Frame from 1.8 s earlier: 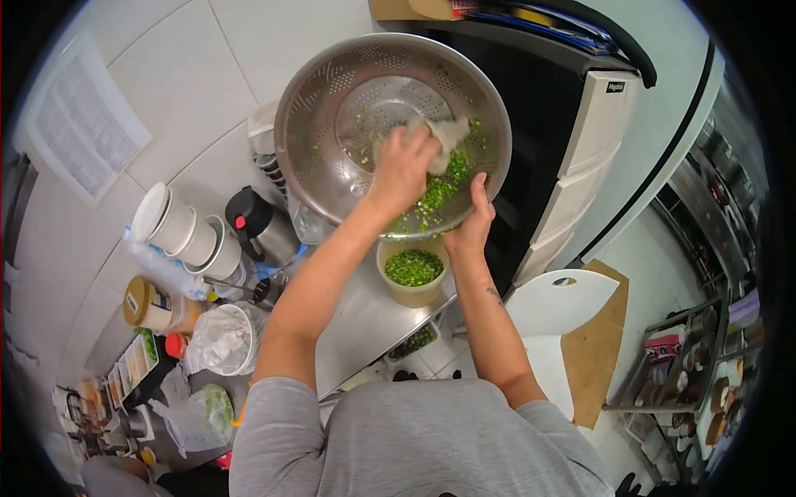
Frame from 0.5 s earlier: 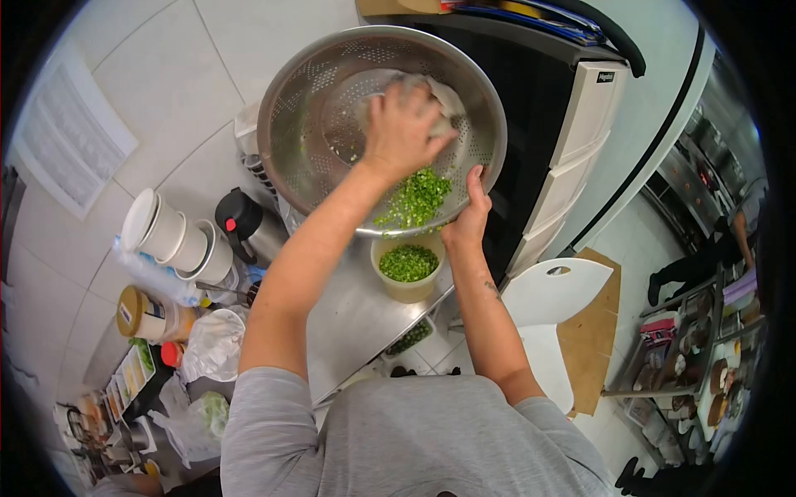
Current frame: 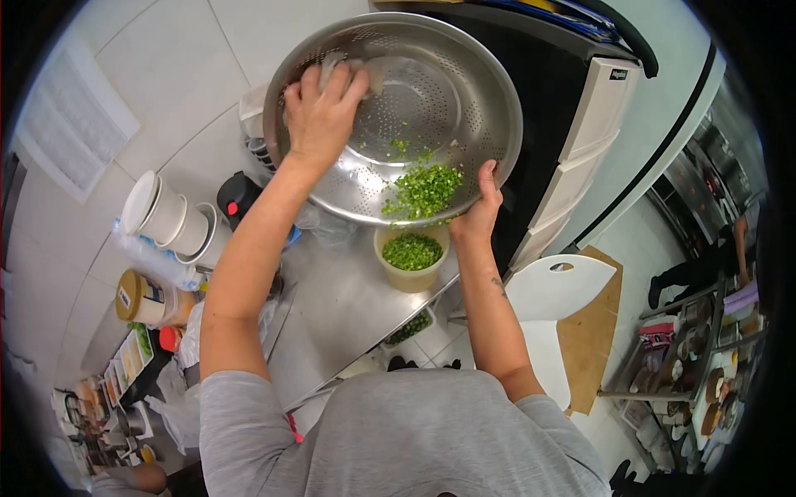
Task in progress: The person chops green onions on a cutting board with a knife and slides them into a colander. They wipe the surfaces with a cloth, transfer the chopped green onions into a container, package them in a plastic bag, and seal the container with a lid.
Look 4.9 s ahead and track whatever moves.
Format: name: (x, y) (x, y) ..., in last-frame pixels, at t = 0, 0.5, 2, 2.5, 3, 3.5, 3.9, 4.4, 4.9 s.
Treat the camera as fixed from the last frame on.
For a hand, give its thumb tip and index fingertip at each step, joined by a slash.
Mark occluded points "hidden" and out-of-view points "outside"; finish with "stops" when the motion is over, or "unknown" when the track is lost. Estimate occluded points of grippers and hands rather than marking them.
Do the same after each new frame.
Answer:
large steel colander: (393, 118) (395, 118) (381, 120) (381, 112) (407, 95) (416, 89) (500, 112) (643, 427) (565, 496)
beige wiping cloth: (348, 75) (420, 159) (442, 223) (412, 193) (437, 242) (441, 235) (499, 319) (489, 430) (471, 421)
left hand: (342, 101)/(368, 75) (404, 176)/(410, 151) (423, 227)/(447, 217) (395, 191)/(414, 176) (414, 237)/(436, 223) (422, 240)/(442, 223) (476, 332)/(502, 324) (504, 427)/(510, 423) (486, 398)/(491, 377)
right hand: (492, 162)/(482, 145) (493, 163)/(478, 147) (487, 161)/(469, 150) (491, 155)/(478, 137) (504, 152)/(490, 134) (509, 150)/(494, 129) (592, 213)/(577, 180) (625, 473)/(629, 469) outside

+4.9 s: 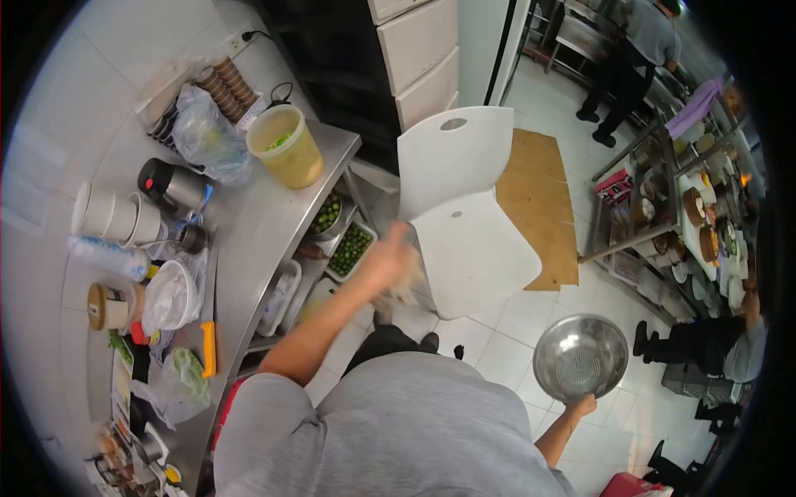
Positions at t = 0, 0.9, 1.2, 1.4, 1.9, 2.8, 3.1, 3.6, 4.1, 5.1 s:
large steel colander: (581, 359) (456, 235) (420, 232) (395, 237) (375, 225) (408, 208) (347, 146) (287, 155) stops
beige wiping cloth: (404, 280) (219, 307) (214, 307) (206, 295) (243, 114) (270, 196) (260, 239) (249, 318) (219, 302) (218, 255)
translucent yellowish plastic container: (286, 147) (197, 230) (198, 243) (194, 237) (194, 237) (194, 237) (194, 237) (194, 237) (189, 243) (259, 248)
left hand: (407, 249)/(403, 227) (186, 255)/(179, 251) (186, 265)/(178, 256) (179, 235)/(177, 226) (229, 70)/(228, 68) (259, 187)/(250, 172) (323, 190)/(314, 172) (241, 320)/(236, 306) (241, 298)/(215, 295) (224, 248)/(213, 231)
right hand: (584, 388)/(586, 386) (511, 261)/(512, 254) (474, 252)/(475, 243) (449, 246)/(450, 241) (429, 238)/(430, 230) (473, 220)/(470, 212) (419, 134)/(416, 145) (342, 131)/(357, 118) (200, 225)/(194, 212) (294, 225)/(273, 210)

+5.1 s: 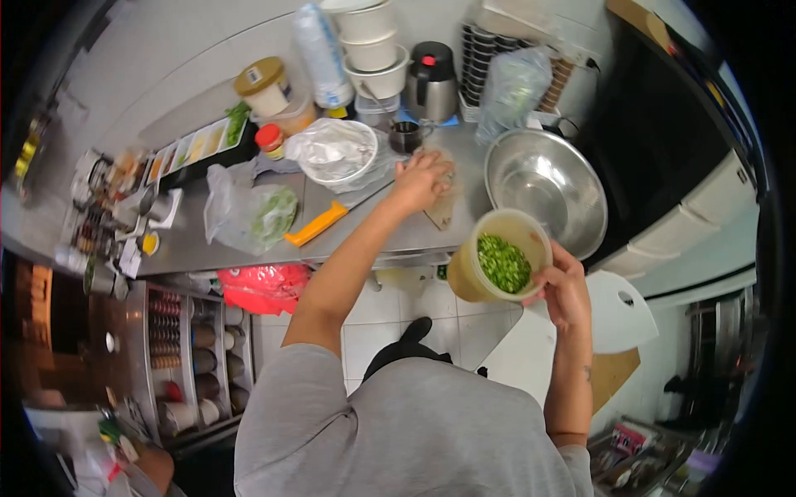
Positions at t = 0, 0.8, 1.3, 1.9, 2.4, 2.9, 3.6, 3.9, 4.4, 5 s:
translucent yellowish plastic container: (500, 257) (381, 185) (393, 188) (383, 191) (386, 191) (390, 199) stops
clear plastic bag with blue print: (252, 212) (241, 155) (450, 74) (439, 111) (440, 112) (441, 129) (419, 124) (408, 129) (405, 126) (398, 126)
left hand: (434, 186)/(443, 165) (221, 76)/(213, 80) outside (346, 170)/(343, 169) (343, 176)/(344, 183) (375, 159)/(351, 88) (368, 178)/(360, 151) (379, 181)/(365, 139) (374, 122)/(370, 109) (357, 116)/(352, 100)
right hand: (538, 278)/(529, 240) (400, 169)/(398, 151) (504, 148)/(467, 108) (543, 134)/(516, 116) (544, 123)/(516, 107) (529, 126)/(509, 112) (443, 87)/(457, 73) (409, 95)/(438, 74) (417, 90)/(444, 83) (440, 87)/(440, 73)

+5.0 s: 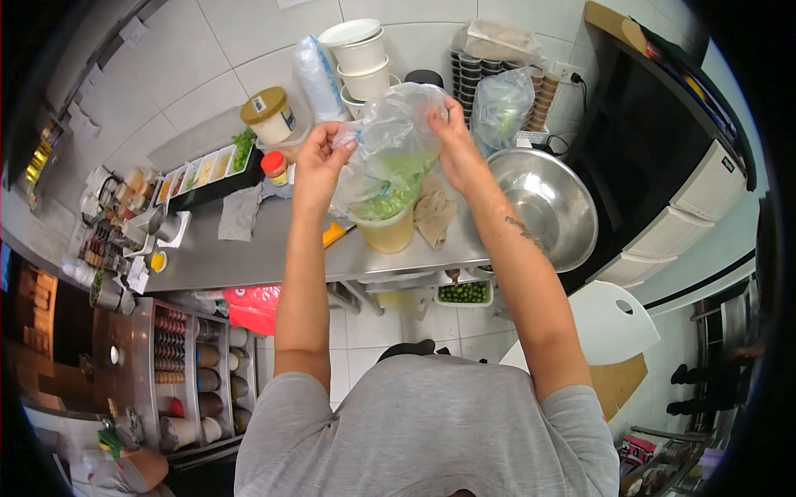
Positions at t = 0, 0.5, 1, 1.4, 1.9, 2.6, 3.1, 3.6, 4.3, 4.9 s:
translucent yellowish plastic container: (384, 224) (384, 224) (384, 224) (384, 224) (384, 224) (384, 224) (384, 224) (384, 224) (384, 224) (459, 300)
clear plastic bag with blue print: (389, 152) (392, 141) (369, 135) (357, 133) (347, 126) (329, 117) (335, 99) (359, 100) (535, 209) (535, 209)
left hand: (352, 143)/(348, 129) (376, 205)/(361, 159) (377, 189)/(353, 154) (369, 189)/(348, 153) (369, 174)/(357, 151) (361, 156)/(355, 148) (346, 130)/(337, 118) (363, 129)/(348, 116) (401, 156)/(384, 141) (432, 263)/(435, 260)
right hand: (424, 114)/(426, 101) (401, 116)/(397, 111) (358, 115)/(355, 103) (398, 134)/(397, 123) (393, 121)/(391, 114) (393, 145)/(382, 135) (423, 133)/(401, 129) (480, 182)/(472, 173) (498, 283)/(491, 287) (498, 292)/(460, 292)

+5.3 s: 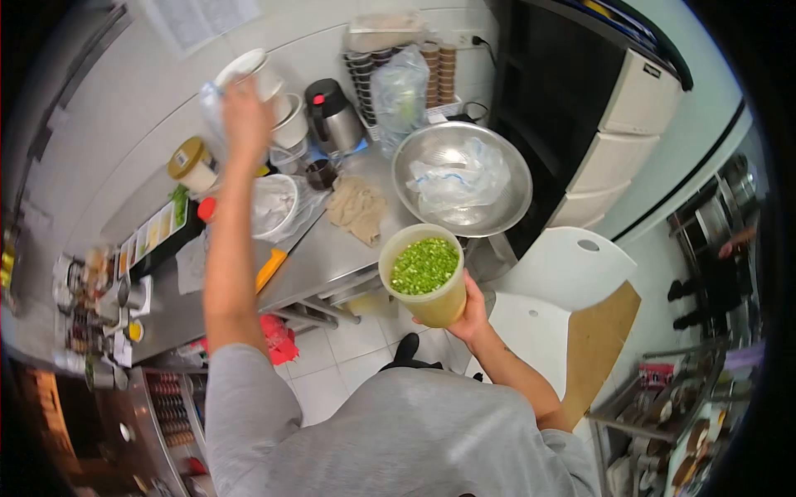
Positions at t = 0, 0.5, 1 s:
translucent yellowish plastic container: (425, 275) (405, 265) (402, 261)
round white lid: (243, 67) (232, 59) (382, 242)
left hand: (272, 97)/(253, 74) (234, 56)/(233, 49) (363, 211)/(368, 211)
right hand: (467, 271)/(437, 267) (447, 258)/(421, 258) (442, 256)/(422, 254)

